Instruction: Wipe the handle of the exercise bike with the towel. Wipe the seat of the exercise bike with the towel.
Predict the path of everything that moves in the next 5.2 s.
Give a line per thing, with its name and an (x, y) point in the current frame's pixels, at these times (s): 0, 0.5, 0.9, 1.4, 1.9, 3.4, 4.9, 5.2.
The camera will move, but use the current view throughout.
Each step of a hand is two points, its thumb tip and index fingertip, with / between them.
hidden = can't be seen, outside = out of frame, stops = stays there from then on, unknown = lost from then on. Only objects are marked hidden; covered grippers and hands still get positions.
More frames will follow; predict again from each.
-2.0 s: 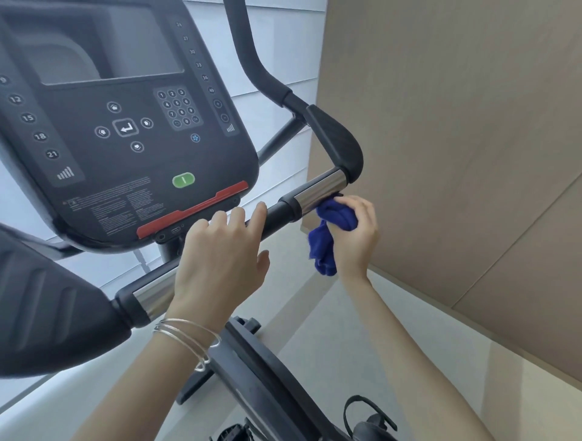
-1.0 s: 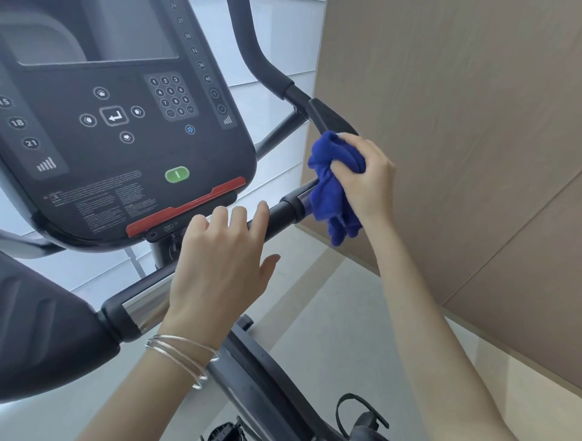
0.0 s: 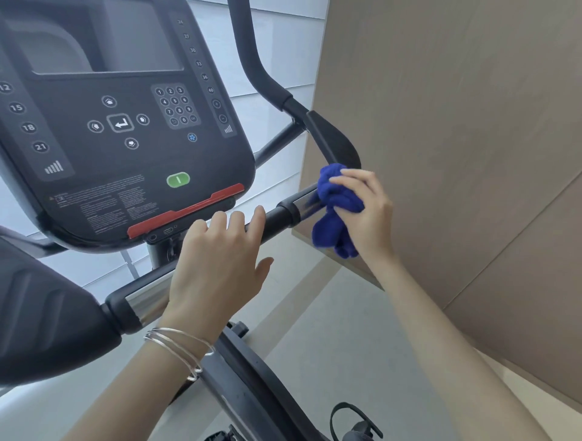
blue towel: (335, 209) (326, 254) (352, 238) outside outside outside outside outside
left hand: (272, 250)/(255, 202) (272, 250)/(255, 203) (273, 253)/(255, 203) (308, 357)/(324, 321) outside/(362, 432) outside/(350, 417) outside outside
right hand: (337, 198)/(333, 181) (321, 243)/(319, 226) (358, 230)/(363, 209) outside outside outside outside outside

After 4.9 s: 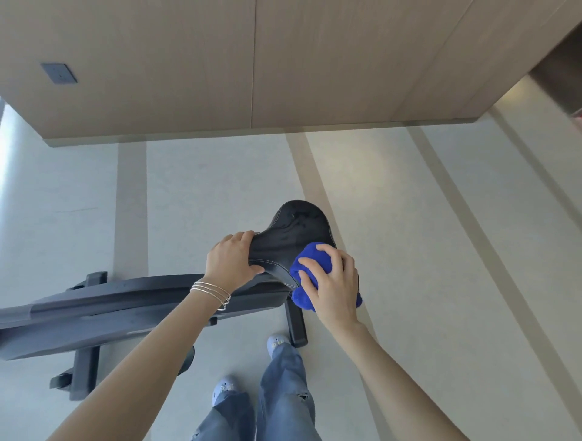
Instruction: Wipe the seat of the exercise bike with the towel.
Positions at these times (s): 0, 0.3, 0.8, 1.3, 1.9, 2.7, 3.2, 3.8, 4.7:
blue towel: (316, 274) (317, 239) (308, 220) (295, 212) (285, 227) (294, 248) (293, 214) (308, 235) (304, 263)
left hand: (263, 265)/(255, 235) (262, 266)/(253, 232) (262, 266)/(252, 233) (264, 267)/(254, 232) (238, 268)/(219, 244) (235, 272)/(212, 246) (273, 261)/(252, 231) (273, 260)/(250, 228) (266, 261)/(251, 231)
right hand: (305, 270)/(305, 263) (305, 230)/(302, 220) (296, 214)/(296, 204) (276, 205)/(277, 199) (267, 233)/(260, 230) (281, 253)/(271, 250) (272, 208)/(268, 199) (302, 237)/(296, 221) (287, 278)/(274, 266)

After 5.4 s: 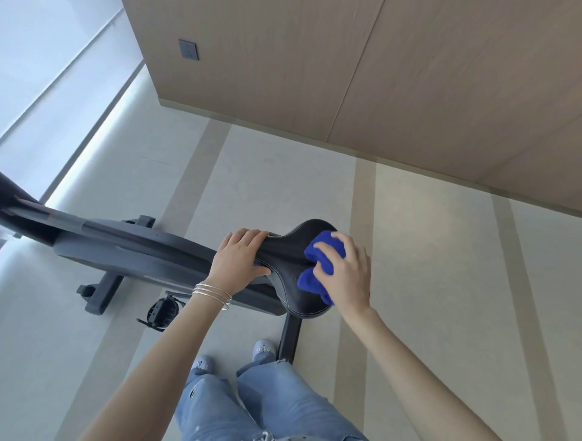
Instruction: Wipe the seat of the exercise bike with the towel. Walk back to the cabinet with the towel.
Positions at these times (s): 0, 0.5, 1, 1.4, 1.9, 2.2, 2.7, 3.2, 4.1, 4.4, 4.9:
blue towel: (324, 266) (314, 243) (269, 244) (195, 287) (234, 370) (313, 422) outside outside outside outside outside
left hand: (272, 268)/(267, 231) (263, 263)/(265, 228) (195, 258)/(198, 215) (102, 289)/(101, 234) (155, 341)/(172, 291) (253, 378)/(270, 332) outside outside outside outside outside
right hand: (323, 267)/(319, 249) (307, 234)/(300, 221) (258, 235)/(255, 210) (183, 277)/(175, 247) (224, 357)/(227, 320) (314, 408)/(323, 372) outside outside outside outside outside

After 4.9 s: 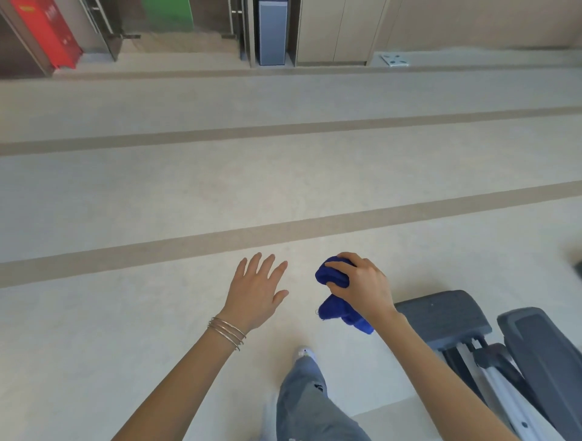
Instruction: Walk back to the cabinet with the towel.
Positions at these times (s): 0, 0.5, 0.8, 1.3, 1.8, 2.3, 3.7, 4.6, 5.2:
blue towel: (338, 293) (371, 210) (373, 183) (365, 118) (362, 103) (382, 67) (370, 20) outside outside
left hand: (286, 286)/(283, 257) (331, 199)/(327, 179) (337, 171)/(335, 154) (339, 106)/(339, 93) (335, 96)/(334, 87) (357, 62)/(354, 55) (351, 21)/(351, 16) outside outside
right hand: (332, 281)/(327, 265) (366, 200)/(361, 190) (368, 173)/(364, 165) (362, 109)/(361, 104) (358, 96)/(357, 92) (378, 61)/(377, 58) (368, 16)/(367, 13) outside outside

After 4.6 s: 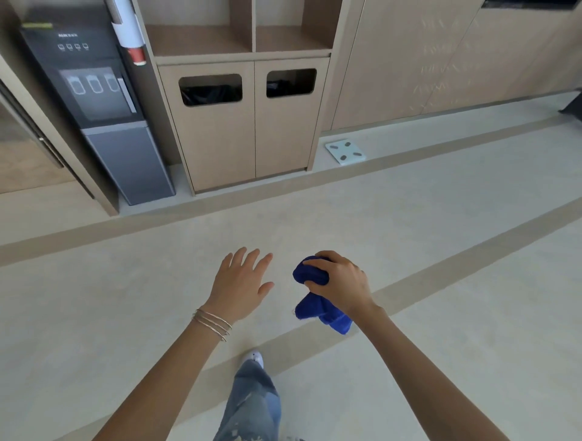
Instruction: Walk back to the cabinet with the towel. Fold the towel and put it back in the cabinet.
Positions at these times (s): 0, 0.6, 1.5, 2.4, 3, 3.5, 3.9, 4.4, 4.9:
blue towel: (318, 293) (291, 182) (319, 103) (302, 59) (309, 43) (302, 39) (292, 38) (293, 43) (297, 36)
left hand: (271, 278)/(269, 248) (259, 176)/(259, 157) (295, 99)/(293, 88) (285, 57)/(283, 48) (293, 42)/(289, 33) (287, 40)/(282, 32) (279, 36)/(273, 28) (280, 43)/(275, 37) (288, 31)/(284, 30)
right hand: (307, 279)/(303, 262) (284, 171)/(282, 161) (313, 94)/(310, 89) (297, 51)/(296, 48) (303, 37)/(300, 33) (297, 33)/(293, 30) (286, 32)/(283, 29) (287, 39)/(283, 33) (296, 22)/(293, 24)

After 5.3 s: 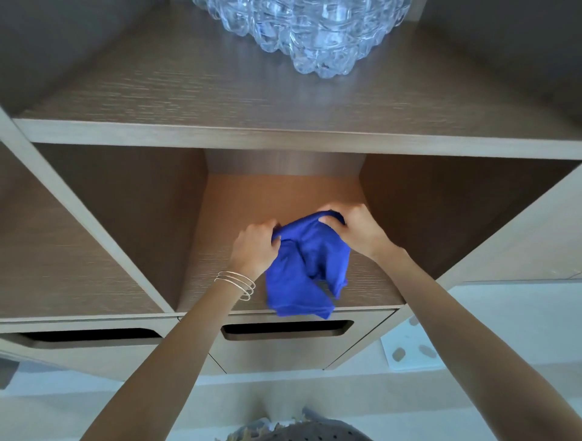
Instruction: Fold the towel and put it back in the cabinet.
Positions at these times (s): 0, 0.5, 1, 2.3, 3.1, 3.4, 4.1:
blue towel: (306, 263) (304, 261) (287, 271) (290, 255) (294, 261) (291, 258) (330, 214)
left hand: (277, 233)/(277, 228) (261, 252)/(254, 253) (253, 229)/(255, 225) (273, 331)/(289, 296) (273, 231)/(273, 210) (275, 278)/(279, 258) (317, 225)/(318, 211)
right hand: (325, 217)/(316, 214) (339, 220)/(332, 216) (333, 235)/(331, 238) (332, 320)/(319, 298) (328, 235)/(331, 227) (308, 276)/(305, 263) (352, 242)/(341, 222)

